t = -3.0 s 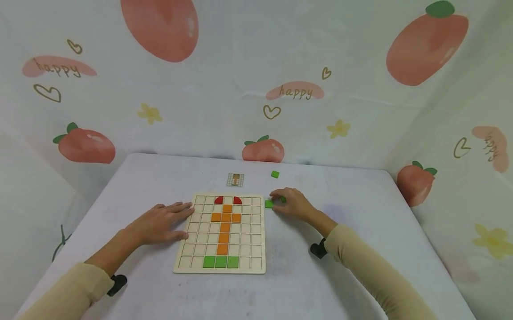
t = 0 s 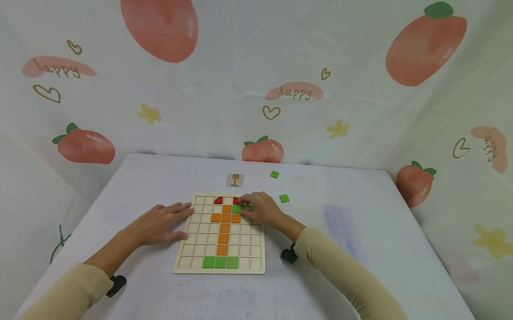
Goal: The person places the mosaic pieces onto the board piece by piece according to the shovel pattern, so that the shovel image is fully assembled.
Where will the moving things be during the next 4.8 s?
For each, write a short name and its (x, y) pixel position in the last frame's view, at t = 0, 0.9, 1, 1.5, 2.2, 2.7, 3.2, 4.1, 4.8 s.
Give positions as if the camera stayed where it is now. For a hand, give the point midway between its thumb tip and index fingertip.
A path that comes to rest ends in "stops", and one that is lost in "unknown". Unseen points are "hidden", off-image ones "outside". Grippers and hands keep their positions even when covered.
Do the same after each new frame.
green square tile: (284, 198) (284, 198) (284, 198) (284, 198) (285, 198) (280, 199) (258, 195) (234, 196) (229, 200)
right hand: (236, 208) (236, 208) (238, 207) (268, 200) (284, 199) (279, 199) (258, 194) (232, 196) (226, 199)

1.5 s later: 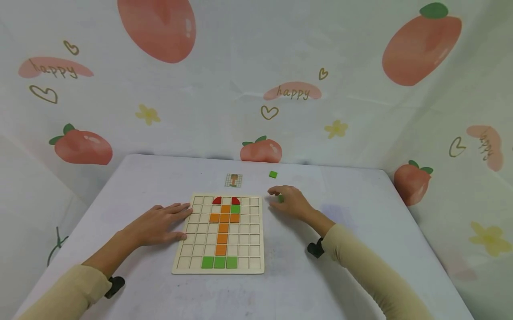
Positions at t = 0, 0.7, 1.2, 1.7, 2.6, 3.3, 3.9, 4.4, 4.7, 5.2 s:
green square tile: (281, 198) (283, 198) (279, 199) (257, 195) (233, 196) (227, 200) stops
right hand: (267, 200) (282, 199) (278, 199) (257, 194) (231, 196) (224, 199) (223, 199) (238, 188) (253, 178) (270, 174)

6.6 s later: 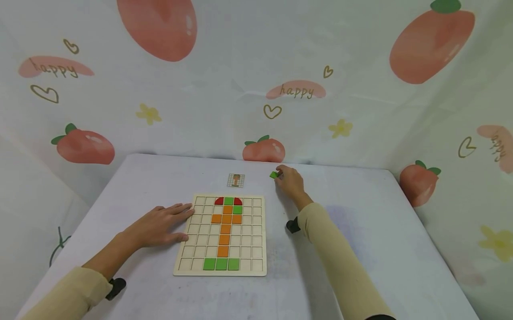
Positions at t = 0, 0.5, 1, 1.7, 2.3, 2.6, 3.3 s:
green square tile: (274, 175) (272, 176) (257, 185) (232, 202) (220, 209) stops
right hand: (275, 175) (273, 175) (257, 184) (232, 201) (218, 208) stops

